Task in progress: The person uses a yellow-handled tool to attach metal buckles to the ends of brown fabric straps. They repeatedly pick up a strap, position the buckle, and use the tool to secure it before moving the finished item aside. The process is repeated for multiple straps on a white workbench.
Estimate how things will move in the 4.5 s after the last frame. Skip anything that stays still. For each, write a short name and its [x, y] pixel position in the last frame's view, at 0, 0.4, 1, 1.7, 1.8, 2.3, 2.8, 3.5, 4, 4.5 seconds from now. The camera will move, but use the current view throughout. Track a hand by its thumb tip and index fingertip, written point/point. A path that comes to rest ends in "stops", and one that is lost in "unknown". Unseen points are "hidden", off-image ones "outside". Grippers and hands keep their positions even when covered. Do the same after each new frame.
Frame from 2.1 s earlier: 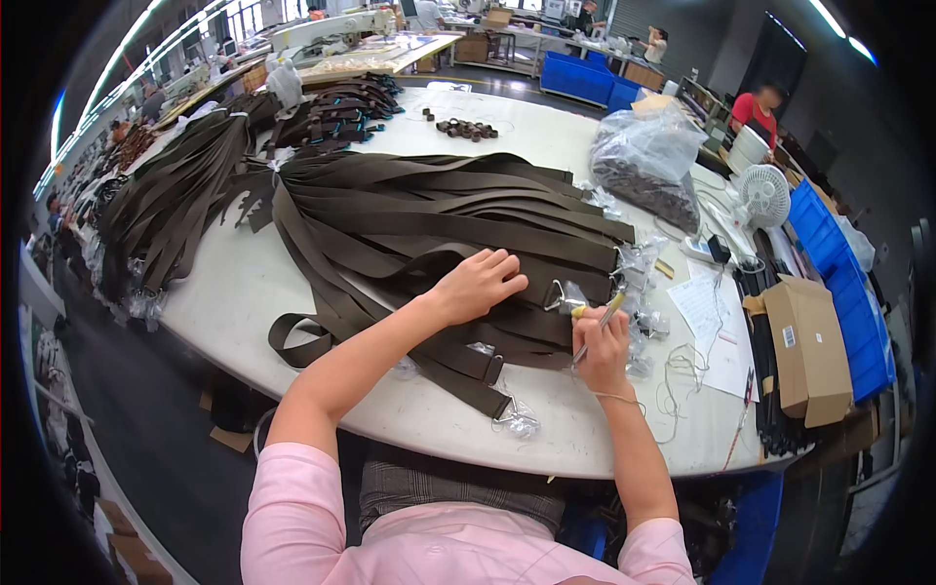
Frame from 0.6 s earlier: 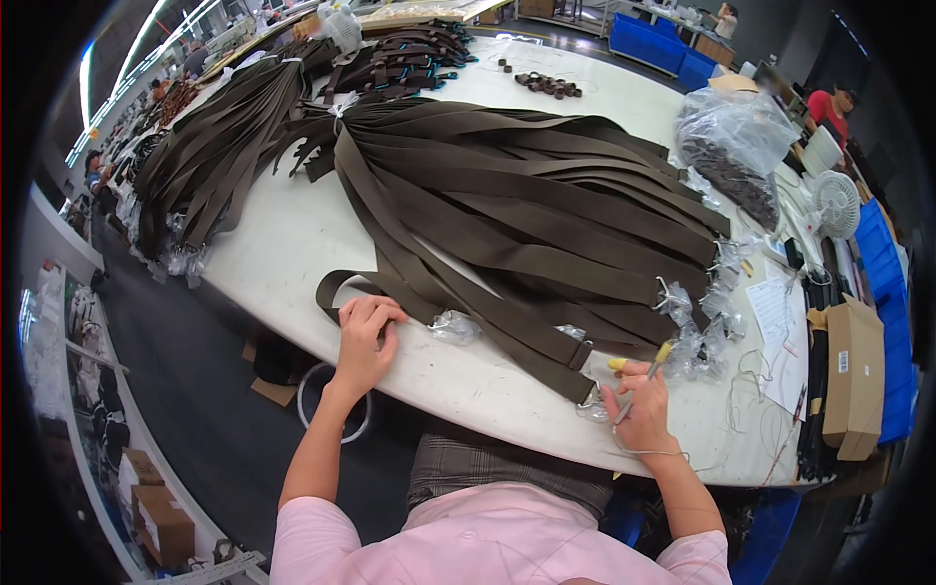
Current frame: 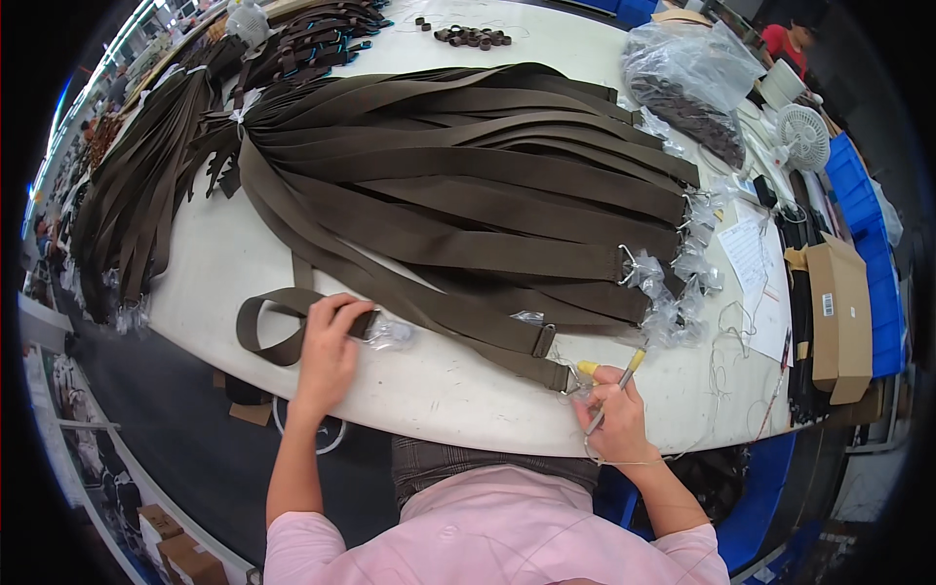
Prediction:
yellow-handled corded pen tool: [619, 388] [616, 390] [657, 388] [678, 332] [673, 303] [709, 305] [674, 347] [612, 404] [602, 410] [631, 407]
brown fabric strap with metal clasp: [453, 333] [453, 333] [453, 333] [453, 333] [453, 333] [453, 333] [482, 371] [427, 352] stops
brown fabric strap with metal clasp: [497, 249] [497, 249] [497, 249] [505, 214] [501, 210] [495, 223] [524, 256] stops
left hand: [343, 342]/[364, 308] [339, 360]/[346, 335] [569, 300]/[586, 277] [601, 247]/[579, 250] [601, 245]/[576, 252] [592, 226]/[561, 242] [488, 345]/[493, 296] [509, 413]/[522, 379] [527, 409]/[534, 378] [513, 394]/[509, 385]
right hand: [575, 403]/[595, 398] [569, 405]/[592, 403] [625, 399]/[628, 384] [642, 328]/[661, 333] [638, 308]/[657, 313] [670, 291]/[685, 300] [623, 342]/[652, 347] [560, 423]/[587, 415] [559, 423]/[565, 407] [627, 378]/[595, 402]

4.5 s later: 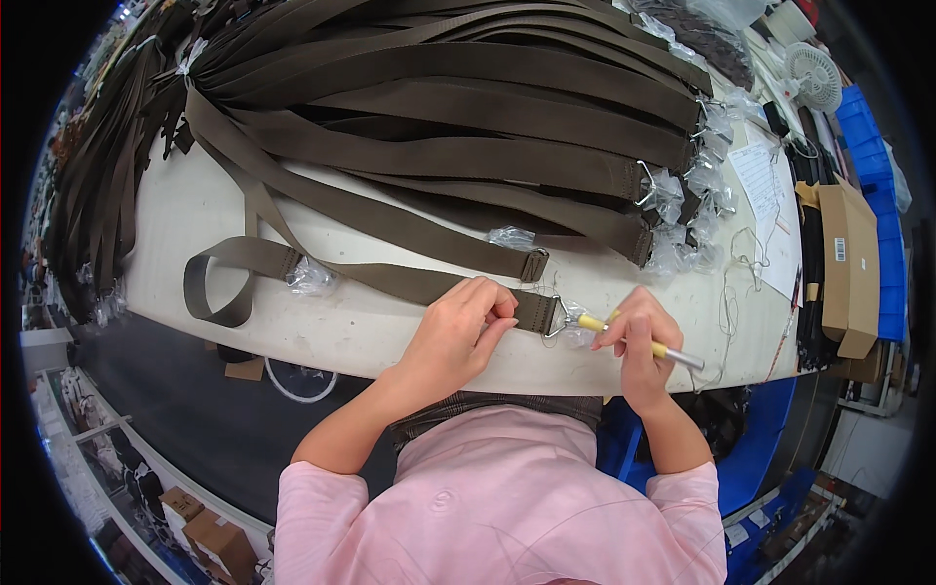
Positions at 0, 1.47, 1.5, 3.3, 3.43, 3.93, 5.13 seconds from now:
yellow-handled corded pen tool: [643, 344] [623, 294] [623, 295] [611, 313] stops
brown fabric strap with metal clasp: [402, 281] [400, 282] [401, 283] [390, 286] stops
left hand: [506, 325]/[501, 315] [527, 318]/[516, 310] [527, 318]/[516, 310] [517, 316]/[507, 309] stops
right hand: [640, 310]/[602, 335] [615, 254]/[593, 308] [616, 254]/[593, 308] [591, 276]/[570, 318] stops

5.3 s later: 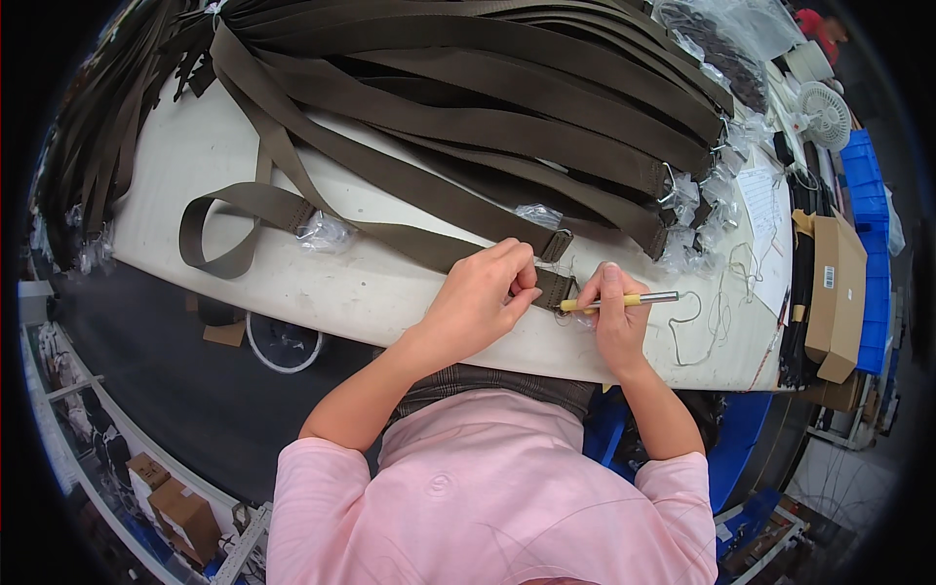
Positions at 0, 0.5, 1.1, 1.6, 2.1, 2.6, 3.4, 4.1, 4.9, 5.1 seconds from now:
yellow-handled corded pen tool: [623, 300] [624, 299] [622, 299] [643, 300] [602, 324] [579, 308] [590, 294] [615, 303] [600, 312] [592, 312]
brown fabric strap with metal clasp: [417, 244] [419, 243] [416, 243] [418, 244] [418, 245] [412, 247] [399, 235] [388, 233] [408, 243] [401, 239]
left hand: [533, 292]/[523, 285] [529, 296]/[521, 287] [528, 295]/[521, 287] [532, 285]/[527, 271] [515, 312]/[516, 274] [529, 279]/[527, 273] [500, 284]/[513, 263] [488, 254]/[497, 243] [499, 316]/[500, 304] [473, 279]/[479, 245]
right hand: [608, 262]/[582, 305] [614, 262]/[584, 302] [611, 262]/[582, 302] [659, 263]/[615, 300] [564, 322]/[567, 297] [541, 324]/[569, 312] [565, 294]/[580, 299] [582, 296]/[601, 299] [560, 320]/[588, 314] [570, 323]/[594, 320]

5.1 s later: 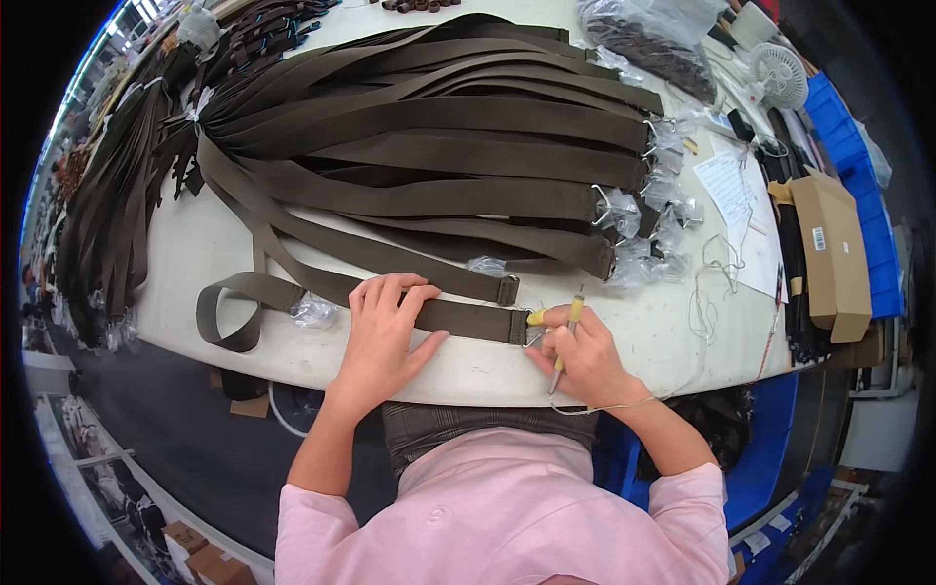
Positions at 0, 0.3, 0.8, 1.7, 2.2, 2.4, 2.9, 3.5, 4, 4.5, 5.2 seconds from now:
yellow-handled corded pen tool: [567, 341] [570, 347] [508, 316] [507, 310] [520, 333] [510, 339] [602, 318] [556, 354] [570, 349] [603, 336] [570, 318]
brown fabric strap with metal clasp: [383, 300] [363, 304] [323, 328] [299, 322] [304, 284] [313, 283] [361, 320] [366, 294] [381, 318] [389, 321] [380, 329]
left hand: [450, 327]/[449, 296] [463, 345]/[451, 328] [430, 315]/[423, 295] [413, 323]/[401, 315] [401, 269]/[397, 274] [415, 271]/[409, 275] [456, 363]/[474, 357] [421, 335]/[436, 317] [493, 338]/[486, 324] [506, 354]/[506, 316] [483, 357]/[486, 334]
right hand: [550, 354]/[569, 348] [535, 354]/[549, 350] [502, 332]/[498, 327] [505, 343]/[497, 328] [502, 344]/[506, 343] [494, 353]/[498, 346] [573, 312]/[584, 313] [528, 360]/[544, 358] [533, 352]/[547, 349] [610, 326]/[557, 313] [554, 285]/[535, 331]

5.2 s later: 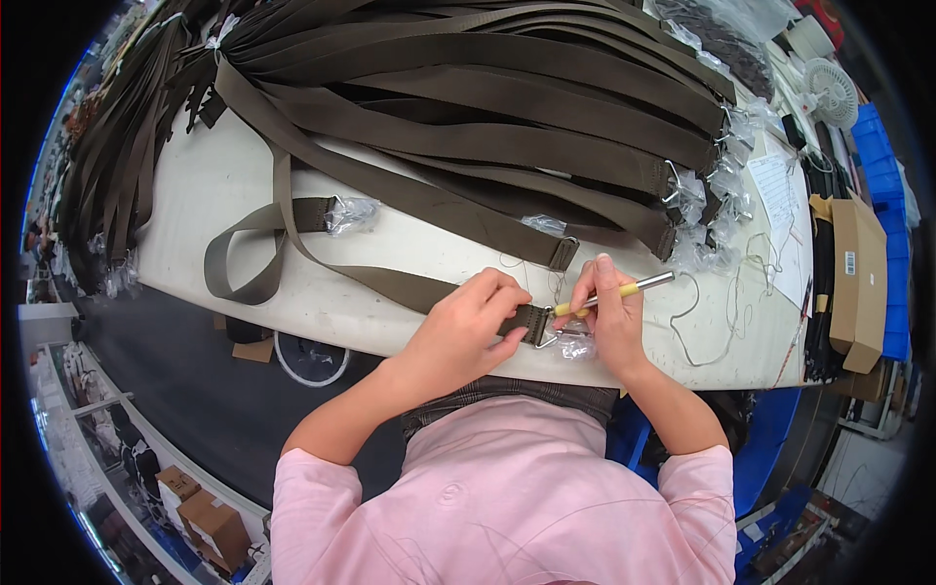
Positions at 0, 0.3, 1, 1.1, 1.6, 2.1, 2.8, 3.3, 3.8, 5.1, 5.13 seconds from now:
yellow-handled corded pen tool: [614, 294] [614, 292] [610, 293] [611, 294] [611, 294] [610, 293] [607, 291] [605, 292] [605, 292] [633, 316] [631, 314]
left hand: [516, 326]/[523, 301] [514, 311]/[521, 305] [519, 304]/[523, 300] [519, 304]/[523, 300] [522, 304]/[523, 300] [519, 298]/[522, 289] [515, 302]/[520, 294] [517, 300]/[520, 294] [519, 289]/[519, 284] [494, 349]/[533, 318] [495, 348]/[531, 319]
right hand: [602, 257]/[575, 304] [606, 254]/[575, 298] [597, 255]/[572, 300] [598, 255]/[572, 300] [597, 258]/[572, 301] [601, 254]/[573, 299] [596, 256]/[569, 298] [587, 256]/[564, 298] [587, 255]/[564, 297] [648, 292]/[593, 302] [640, 281]/[590, 304]

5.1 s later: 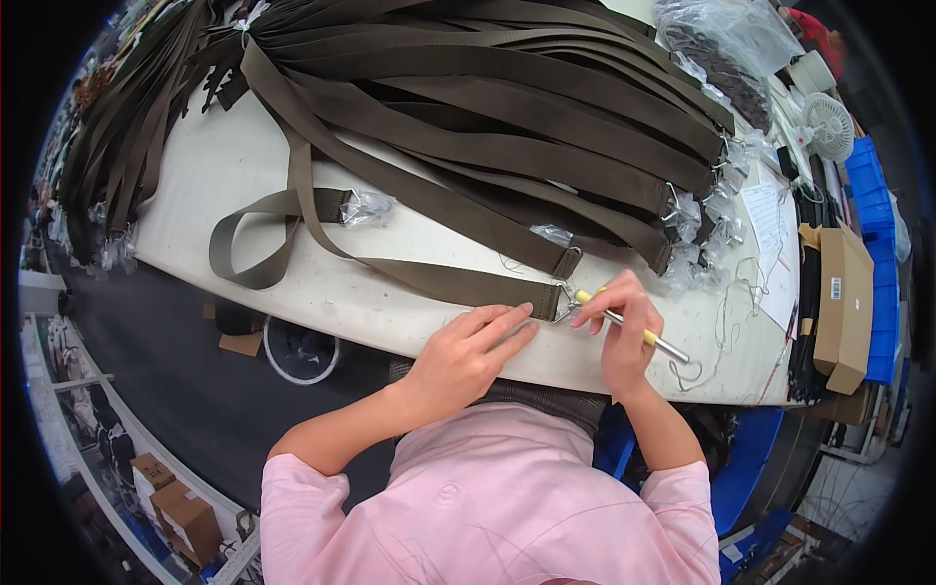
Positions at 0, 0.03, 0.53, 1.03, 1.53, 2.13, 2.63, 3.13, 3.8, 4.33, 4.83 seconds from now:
yellow-handled corded pen tool: [630, 326] [629, 325] [614, 312] [612, 316] [610, 315] [628, 308] [617, 334] [609, 326] [575, 325] [603, 350] [664, 338]
brown fabric strap with metal clasp: [426, 278] [427, 279] [434, 284] [437, 283] [437, 284] [436, 283] [422, 278] [394, 263] [396, 261] [422, 267] [437, 270]
left hand: [494, 354]/[534, 325] [495, 353]/[533, 326] [505, 350]/[525, 328] [504, 349]/[525, 328] [504, 350]/[524, 328] [506, 347]/[532, 315] [510, 329]/[518, 297] [501, 307]/[516, 297] [489, 334]/[522, 320] [496, 321]/[511, 298] [543, 314]/[541, 307]
right hand: [646, 304]/[593, 312] [639, 294]/[590, 315] [598, 276]/[579, 318] [594, 279]/[577, 319] [592, 280]/[576, 319] [625, 274]/[599, 305] [585, 322]/[584, 312] [573, 326]/[588, 320] [517, 355]/[562, 323] [573, 345]/[593, 350] [644, 343]/[632, 316]

